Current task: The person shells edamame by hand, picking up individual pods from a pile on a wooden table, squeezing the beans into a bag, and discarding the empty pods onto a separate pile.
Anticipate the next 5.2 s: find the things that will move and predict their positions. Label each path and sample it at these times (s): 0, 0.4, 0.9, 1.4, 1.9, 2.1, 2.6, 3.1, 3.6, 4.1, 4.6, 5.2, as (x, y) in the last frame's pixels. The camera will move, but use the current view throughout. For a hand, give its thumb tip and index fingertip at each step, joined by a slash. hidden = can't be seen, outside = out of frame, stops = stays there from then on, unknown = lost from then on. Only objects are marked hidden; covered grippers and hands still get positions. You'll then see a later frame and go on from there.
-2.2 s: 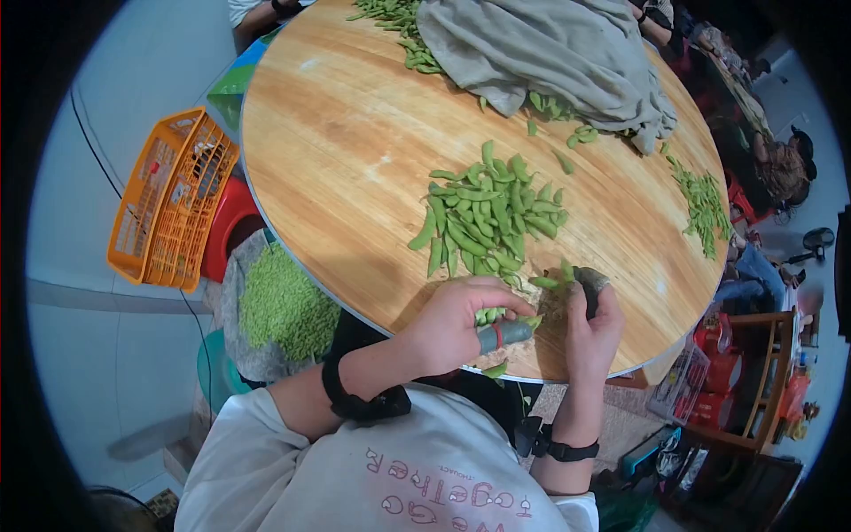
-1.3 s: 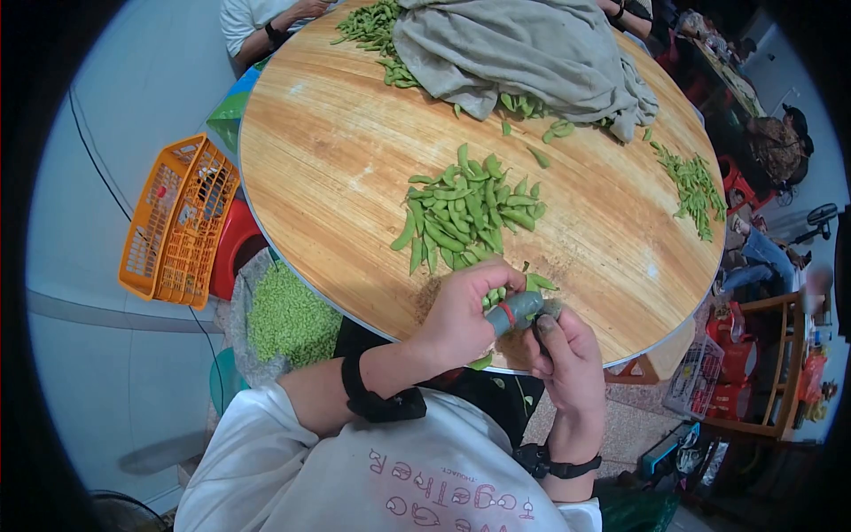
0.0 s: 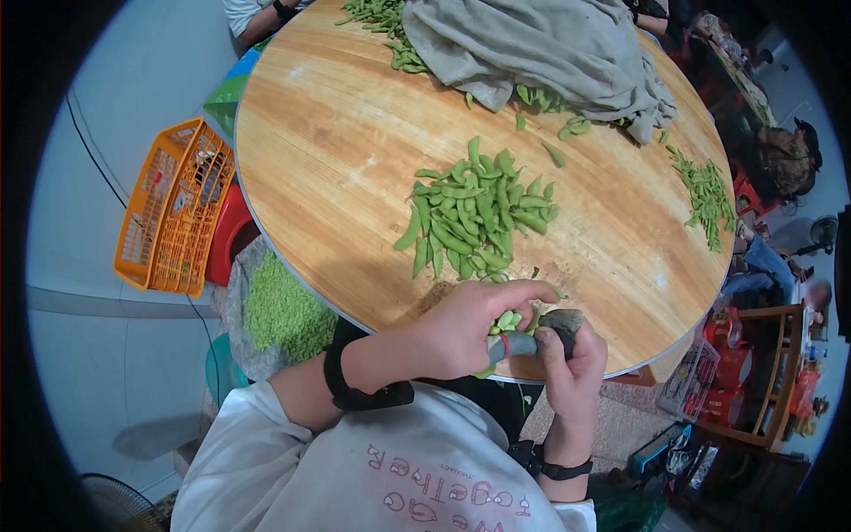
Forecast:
handful of shelled green beans: (505, 322) (500, 329) (481, 326) (464, 328) (480, 292) (481, 296) (481, 303) (480, 308) (479, 313) (474, 311) (476, 322) hidden
green edamame pod: hidden (547, 289) (547, 289) (542, 298) (506, 329) (519, 324) (517, 331) (518, 350) (514, 318) (509, 312) hidden hidden
left hand: (516, 337)/(549, 294) (525, 348)/(557, 314) (502, 349)/(517, 332) (497, 333)/(519, 314) (514, 305)/(515, 300) (516, 313)/(517, 310) (511, 319)/(510, 308) (509, 344)/(522, 335) (505, 343)/(523, 318) (494, 326)/(507, 301) (495, 345)/(502, 330) (251, 255)/(251, 244)
right hand: (538, 331)/(539, 324) (552, 320)/(547, 313) (544, 338)/(534, 333) (551, 308)/(562, 298) (515, 344)/(530, 333) (526, 340)/(536, 332) (545, 337)/(525, 350) (532, 353)/(513, 349) (533, 333)/(520, 343) (520, 324)/(522, 317) (522, 334)/(520, 329) (508, 257)/(518, 258)

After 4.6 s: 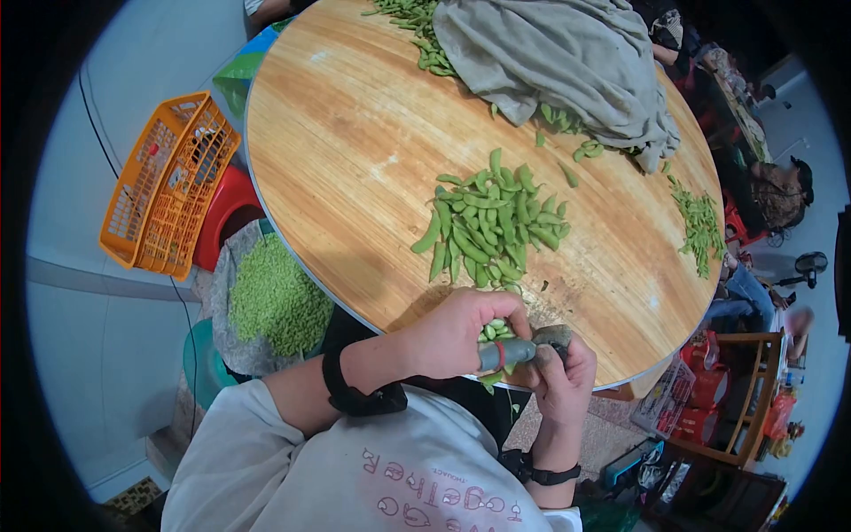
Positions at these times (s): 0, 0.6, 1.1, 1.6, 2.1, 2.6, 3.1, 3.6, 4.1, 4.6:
green edamame pod: hidden hidden hidden (553, 322) (535, 332) (524, 342) (532, 344) (512, 376) hidden hidden
left hand: (513, 353)/(521, 339) (250, 242)/(251, 230) (368, 279)/(380, 252) (532, 343)/(559, 315) (527, 325)/(532, 311) (523, 317)/(519, 307) (523, 352)/(529, 334) (479, 318)/(496, 306) (489, 341)/(509, 311) (488, 342)/(507, 304)
right hand: (536, 344)/(534, 339) (525, 270)/(534, 271) (522, 281)/(530, 275) (565, 327)/(554, 324) (545, 332)/(536, 343) (536, 337)/(526, 348) (543, 353)/(531, 359) (521, 392)/(516, 401) (505, 340)/(500, 341) (511, 329)/(509, 330)

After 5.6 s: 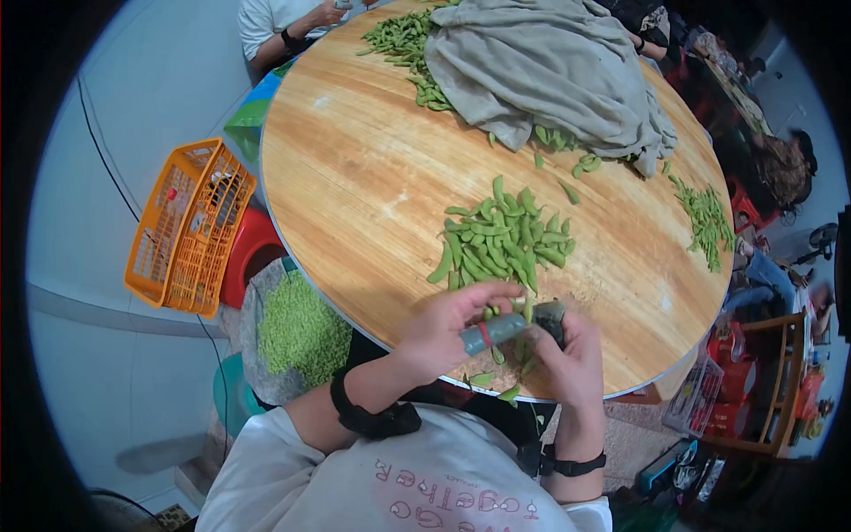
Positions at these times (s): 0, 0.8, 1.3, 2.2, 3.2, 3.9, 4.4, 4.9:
green edamame pod: (528, 310) (533, 351) (505, 329) hidden hidden hidden hidden hidden
green edamame pod: hidden hidden hidden (541, 321) (561, 356) (541, 344) (532, 342) (542, 336)
left hand: (513, 325)/(519, 302) (540, 358)/(541, 340) (496, 327)/(506, 315) (525, 340)/(534, 324) (554, 358)/(559, 345) (524, 351)/(538, 335) (527, 375)/(533, 365) (533, 360)/(544, 334)
right hand: (529, 328)/(531, 320) (541, 351)/(529, 356) (511, 336)/(511, 341) (553, 327)/(559, 315) (574, 344)/(564, 340) (562, 357)/(549, 376) (545, 366)/(535, 372) (555, 348)/(547, 353)

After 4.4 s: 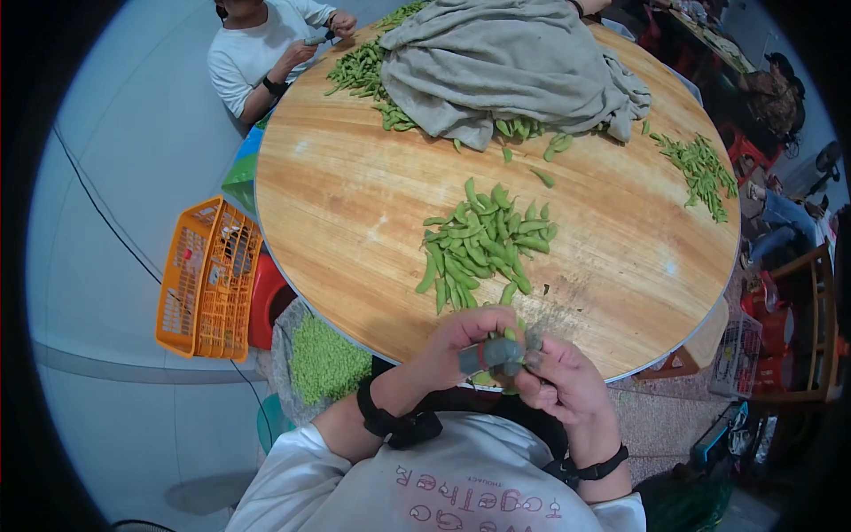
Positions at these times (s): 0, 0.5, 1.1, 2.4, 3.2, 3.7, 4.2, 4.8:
green edamame pod: (512, 332) (523, 325) (565, 299) hidden hidden hidden hidden hidden
handful of shelled green beans: hidden (493, 319) hidden (503, 337) (493, 335) (485, 325) (475, 315) (480, 318)
left hand: (513, 366)/(516, 355) (518, 351)/(527, 323) (505, 322)/(520, 306) (526, 340)/(526, 334) (519, 357)/(519, 338) (482, 349)/(492, 338) (507, 323)/(514, 314) (526, 349)/(524, 348)
right hand: (531, 354)/(520, 362) (539, 335)/(531, 341) (571, 313)/(567, 322) (543, 352)/(542, 368) (532, 348)/(535, 359) (521, 307)/(528, 304) (514, 335)/(522, 323) (534, 345)/(522, 352)

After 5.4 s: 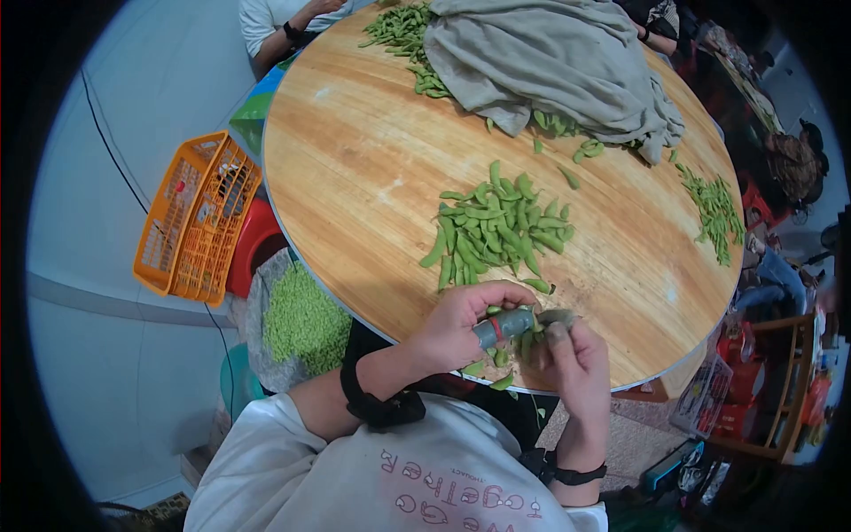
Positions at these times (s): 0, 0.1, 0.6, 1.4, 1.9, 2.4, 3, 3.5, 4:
handful of shelled green beans: (491, 310) (488, 312) (474, 322) (490, 309) (492, 315) (482, 302) hidden hidden (498, 313)
left hand: (519, 335)/(531, 305) (513, 329)/(528, 309) (498, 333)/(512, 318) (519, 319)/(523, 315) (523, 332)/(525, 325) (515, 316)/(517, 305) (489, 296)/(505, 282) (504, 351)/(528, 337) (520, 336)/(528, 319)
right hand: (548, 329)/(539, 329) (566, 312)/(558, 309) (534, 303)/(545, 291) (543, 340)/(528, 349) (538, 337)/(521, 333) (525, 321)/(511, 326) (530, 276)/(543, 275) (550, 285)/(561, 291) (577, 315)/(562, 327)

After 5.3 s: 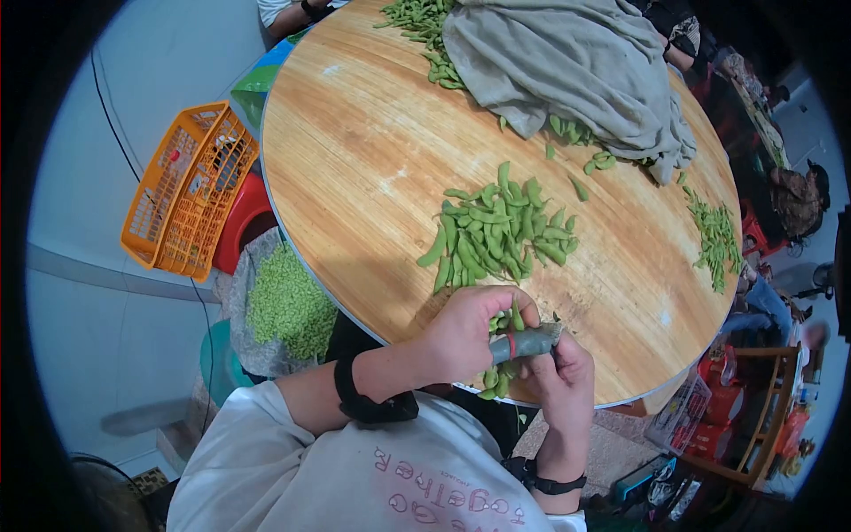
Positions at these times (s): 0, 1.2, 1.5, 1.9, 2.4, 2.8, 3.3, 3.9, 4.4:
handful of shelled green beans: (499, 321) hidden hidden (516, 317) (515, 306) (500, 305) (483, 304) (461, 302) (477, 347)
green edamame pod: (517, 318) (522, 352) (528, 371) (542, 341) hidden hidden hidden hidden hidden
green edamame pod: hidden hidden hidden hidden hidden (555, 312) (512, 336) hidden hidden
left hand: (525, 347)/(530, 326) (523, 340)/(527, 336) (527, 354)/(537, 349) (539, 345)/(546, 326) (527, 329)/(547, 312) (520, 332)/(539, 300) (519, 329)/(517, 324) (489, 320)/(496, 308) (494, 369)/(503, 318)
right hand: (532, 345)/(526, 348) (540, 345)/(522, 347) (540, 362)/(528, 362) (551, 337)/(545, 351) (537, 342)/(553, 348) (552, 333)/(558, 332) (517, 357)/(512, 370) (522, 311)/(522, 314) (506, 350)/(508, 341)

